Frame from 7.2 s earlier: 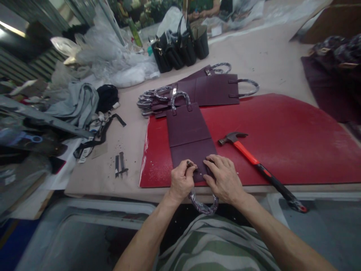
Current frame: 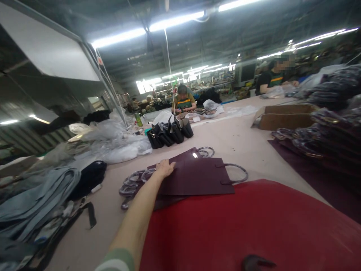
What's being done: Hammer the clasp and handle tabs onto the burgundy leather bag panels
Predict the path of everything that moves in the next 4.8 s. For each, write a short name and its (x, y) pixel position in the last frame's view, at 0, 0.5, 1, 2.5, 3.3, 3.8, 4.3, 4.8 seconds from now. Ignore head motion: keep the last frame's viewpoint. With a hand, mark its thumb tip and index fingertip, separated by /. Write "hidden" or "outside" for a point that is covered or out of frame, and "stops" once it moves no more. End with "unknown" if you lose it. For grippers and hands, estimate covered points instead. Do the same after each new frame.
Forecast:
burgundy leather bag panel with handles: (192, 177) (191, 185) (198, 226) (160, 266) outside outside outside outside
claw hammer with orange and black handle: (257, 264) (257, 264) outside outside stops
left hand: (174, 163)/(169, 163) (176, 170)/(169, 171) (167, 216)/(157, 223) outside outside outside outside outside

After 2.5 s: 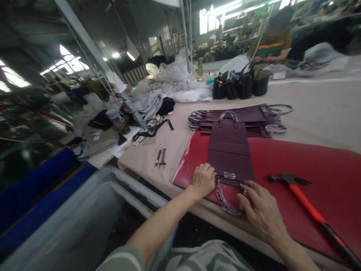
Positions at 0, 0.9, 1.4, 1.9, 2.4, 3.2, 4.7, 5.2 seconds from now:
burgundy leather bag panel with handles: (229, 151) (226, 159) (224, 159) (226, 159) (227, 159) stops
metal punch with white band: (163, 157) (163, 157) (163, 157) (163, 157) (164, 156) (196, 173) (197, 177) (198, 176)
left hand: (216, 174)/(214, 173) (207, 183)/(207, 180) (196, 173)/(197, 173) (164, 157)/(161, 160) (167, 161)/(164, 160) (205, 176)/(202, 172) (207, 180)/(206, 176) (207, 178)/(206, 175)

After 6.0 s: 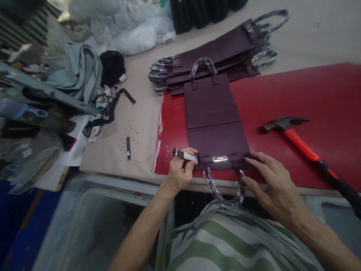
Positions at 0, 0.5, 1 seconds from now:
metal punch with white band: (185, 155) (191, 156) (197, 154)
left hand: (194, 159)/(195, 157) (198, 161)/(200, 159) (200, 161)/(203, 156)
right hand: (246, 175)/(245, 159) (302, 160)/(312, 157) unknown

